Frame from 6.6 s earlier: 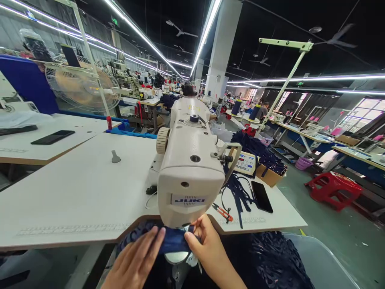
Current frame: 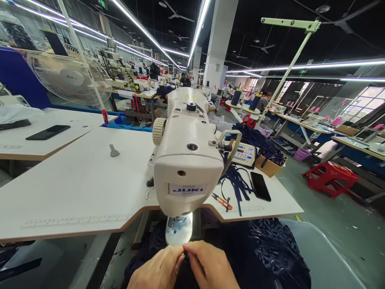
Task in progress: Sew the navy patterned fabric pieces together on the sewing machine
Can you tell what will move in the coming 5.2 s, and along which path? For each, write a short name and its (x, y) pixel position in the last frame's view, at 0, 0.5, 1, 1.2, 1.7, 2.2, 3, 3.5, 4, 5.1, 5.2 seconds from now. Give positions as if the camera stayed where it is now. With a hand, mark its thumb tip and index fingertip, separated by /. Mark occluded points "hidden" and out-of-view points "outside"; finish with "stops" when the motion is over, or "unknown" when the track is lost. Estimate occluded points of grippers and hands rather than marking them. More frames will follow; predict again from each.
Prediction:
navy patterned fabric garment: (183, 267) (193, 268) (187, 271) (189, 270) (189, 270) (191, 271) (193, 273) (194, 273) (189, 268) (178, 232) (177, 231)
right hand: (191, 254)/(182, 250) (203, 238)/(197, 239) (195, 263)/(194, 265) (199, 252)/(196, 260) (198, 261)/(187, 271) (194, 258)/(193, 258) (199, 266)/(193, 267) (199, 279)/(199, 281) (189, 266)/(193, 262) (190, 208)/(186, 208) (189, 207)/(185, 206)

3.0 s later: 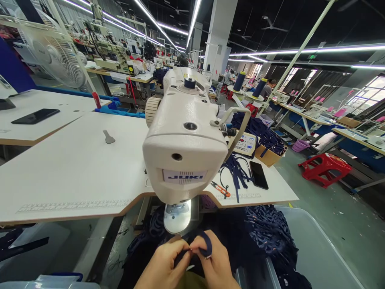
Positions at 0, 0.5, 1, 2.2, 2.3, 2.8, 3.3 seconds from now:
navy patterned fabric garment: (190, 255) (191, 255) (186, 252) (176, 218) stops
left hand: (192, 250)/(190, 263) (187, 260)/(192, 255) (186, 255)/(184, 247) unknown
right hand: (197, 249)/(190, 250) (196, 262)/(197, 263) (186, 250)/(191, 245) (188, 195)/(183, 195) (187, 195)/(182, 193) (185, 190)/(177, 187) (185, 191)/(176, 180)

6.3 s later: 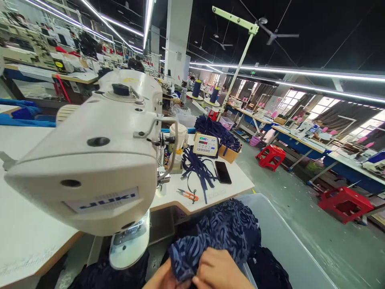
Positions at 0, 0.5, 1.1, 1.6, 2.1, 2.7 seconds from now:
navy patterned fabric garment: (196, 250) (154, 285) (137, 255) (133, 246) (129, 246) (124, 247)
right hand: (193, 277)/(201, 281) outside (145, 245)/(150, 250) (145, 229)/(139, 238) (145, 225)/(142, 235) (142, 227)/(137, 237)

